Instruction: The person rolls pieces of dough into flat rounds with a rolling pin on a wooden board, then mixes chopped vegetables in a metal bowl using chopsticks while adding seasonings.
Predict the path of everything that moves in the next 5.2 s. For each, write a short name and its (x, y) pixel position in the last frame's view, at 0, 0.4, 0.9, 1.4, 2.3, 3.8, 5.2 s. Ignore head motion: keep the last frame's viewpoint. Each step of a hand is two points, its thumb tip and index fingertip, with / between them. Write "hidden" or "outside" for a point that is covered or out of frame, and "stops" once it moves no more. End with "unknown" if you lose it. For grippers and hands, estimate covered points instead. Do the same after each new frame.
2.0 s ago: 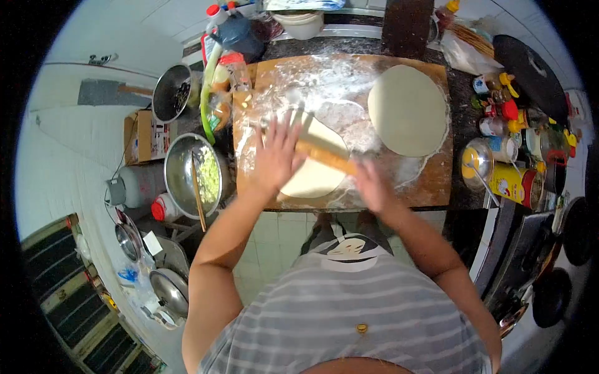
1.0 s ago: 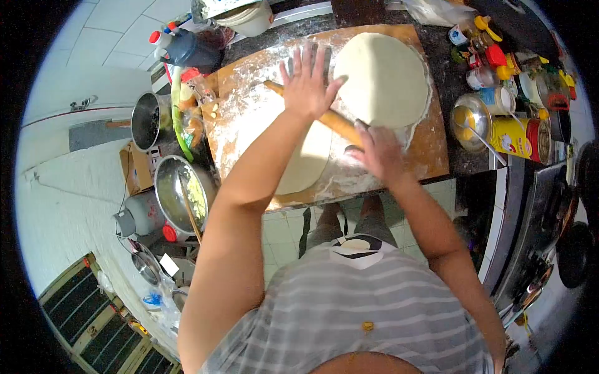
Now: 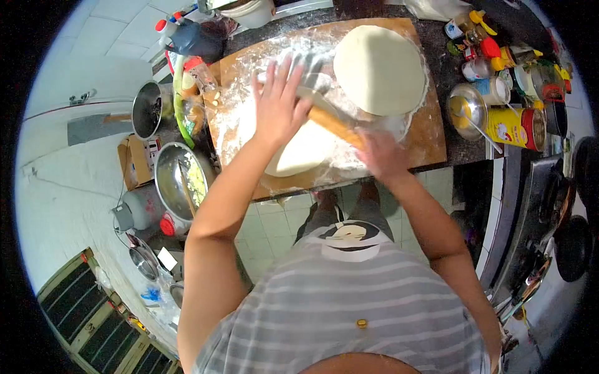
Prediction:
wooden rolling pin: (320, 117) (328, 87) (289, 96) (297, 87) (283, 133) (239, 116) (314, 88)
flat dough round: (286, 133) (289, 129) (288, 130) (290, 129) (279, 129) (276, 126) (295, 123)
left hand: (308, 99)/(298, 64) (346, 74)/(336, 46) (268, 112)/(246, 95) (278, 100)/(257, 80) (270, 162)/(243, 144) (236, 133)/(205, 137) (297, 82)/(280, 57)
right hand: (356, 152)/(360, 131) (358, 122)/(361, 102) (319, 85)/(319, 66) (321, 100)/(333, 68) (304, 127)/(297, 108) (244, 85)/(244, 65) (332, 104)/(335, 84)

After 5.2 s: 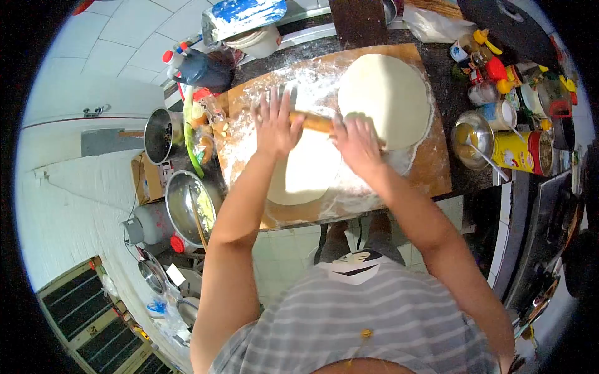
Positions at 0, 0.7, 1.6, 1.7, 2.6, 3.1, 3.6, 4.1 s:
wooden rolling pin: (318, 123) (343, 139) (312, 179) (300, 191) (287, 200) (341, 177) (347, 163) (333, 124)
flat dough round: (299, 159) (293, 160) (291, 166) (292, 164) (286, 165) (286, 167) (293, 162) (296, 156)
left hand: (302, 117)/(285, 92) (371, 127)/(365, 89) (336, 163)/(341, 128) (315, 187)/(318, 154) (288, 206)/(279, 178) (367, 154)/(363, 118) (383, 130)/(373, 94) (336, 124)/(325, 94)
right hand: (336, 140)/(339, 119) (363, 179)/(368, 158) (344, 210)/(343, 192) (337, 218)/(330, 200) (317, 234)/(317, 212) (366, 227)/(374, 207) (375, 209)/(384, 189) (365, 162)/(371, 142)

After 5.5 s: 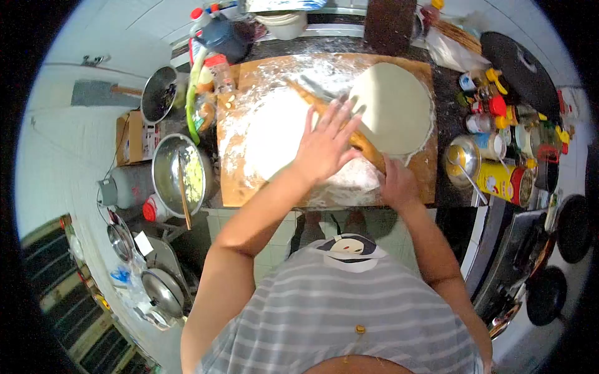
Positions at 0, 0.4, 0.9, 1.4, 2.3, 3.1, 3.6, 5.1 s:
wooden rolling pin: (342, 128) (302, 98) (292, 139) (250, 112) (277, 165) (275, 182) (302, 192) (319, 156)
flat dough round: (295, 134) (298, 139) (286, 139) (287, 139) (291, 142) (290, 148) (290, 145) (301, 150)
left hand: (354, 152)/(355, 115) (284, 103)/(265, 83) (281, 179)/(256, 155) (236, 123)/(206, 115) (288, 150)/(291, 122) (262, 168)/(257, 139) (268, 189)/(262, 161) (323, 142)/(321, 109)
right hand: (378, 174)/(382, 154) (340, 83)/(339, 74) (314, 135)/(310, 121) (259, 78)/(263, 67) (316, 203)/(318, 187) (321, 212)/(313, 196) (353, 200)/(346, 189) (335, 207)/(341, 195)

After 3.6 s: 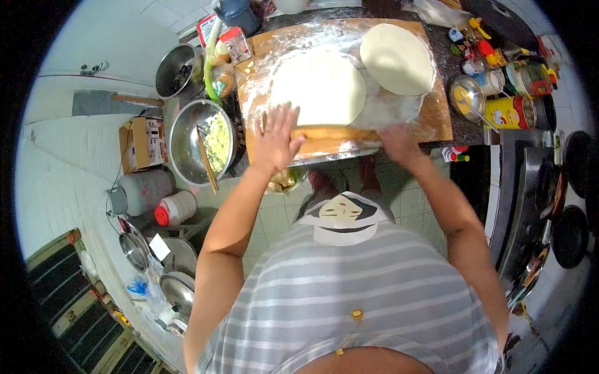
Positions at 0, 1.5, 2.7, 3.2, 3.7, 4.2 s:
wooden rolling pin: (334, 134) (339, 99) (341, 102) (397, 77) (359, 53) (344, 52)
left hand: (301, 132)/(293, 105) (348, 82)/(341, 55) (351, 112)/(356, 85) (349, 71)/(334, 50) (310, 82)/(287, 68) (308, 99)/(276, 86)
right hand: (382, 139)/(374, 129) (367, 146)/(370, 136) (357, 151)/(358, 121) (409, 136)/(421, 112) (389, 99)/(388, 73) (379, 92)/(371, 66)

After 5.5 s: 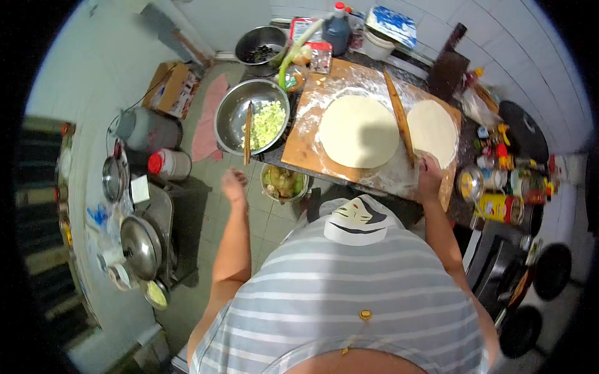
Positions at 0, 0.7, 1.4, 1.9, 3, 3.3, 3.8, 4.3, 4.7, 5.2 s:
metal bowl of chopped vegetables: (252, 118) (274, 121) (441, 162) (454, 146) (527, 172) (541, 185) (551, 213) (551, 214) (556, 213) (556, 213)
pair of wooden chopsticks: (248, 134) (268, 145) (436, 181) (447, 163) (524, 199) (538, 206) (545, 224) stops
long metal ladle: hidden hidden hidden hidden (534, 222) (540, 221) (550, 240) (572, 257) (574, 260) (564, 245)
left hand: (230, 168)/(238, 169) (262, 162)/(266, 162) (426, 196)/(430, 201) (441, 173)/(441, 180) (520, 211)/(520, 214) (537, 215)/(534, 218) (546, 228)/(544, 229) stops
right hand: (425, 161)/(423, 151) (437, 238)/(446, 231) (500, 186)/(500, 184) (497, 187)/(500, 184) (537, 227)/(532, 231) (545, 220)/(543, 222) (554, 245)/(552, 247) (570, 281)/(570, 273) (569, 284)/(570, 277) (564, 268)/(563, 261)

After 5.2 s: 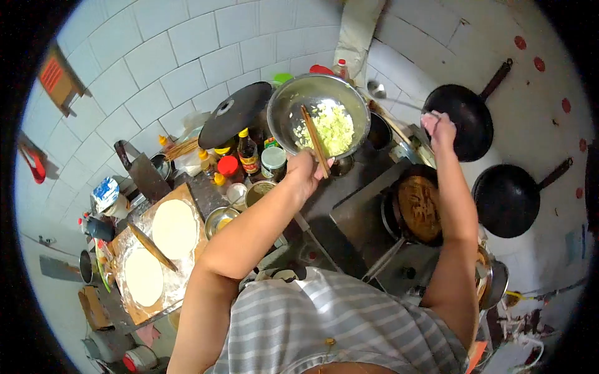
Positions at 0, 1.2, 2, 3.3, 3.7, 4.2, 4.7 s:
metal bowl of chopped vegetables: (318, 118) (117, 277) (127, 280) (126, 276) (126, 274) (126, 268) (135, 263)
pair of wooden chopsticks: (315, 141) (124, 309) (126, 294) (127, 285) (126, 268) (126, 266) (140, 267)
left hand: (311, 151)/(314, 152) (121, 303)/(128, 299) (128, 304)/(133, 300) (126, 303)/(124, 293) (126, 302)/(127, 295) (126, 297)/(125, 288) (124, 284)/(132, 280)
right hand: (440, 114)/(430, 111) (133, 314)/(126, 310) (140, 314)/(137, 309) (141, 302)/(136, 299) (130, 274)/(129, 268) (129, 267)/(131, 264) (146, 270)/(145, 267)

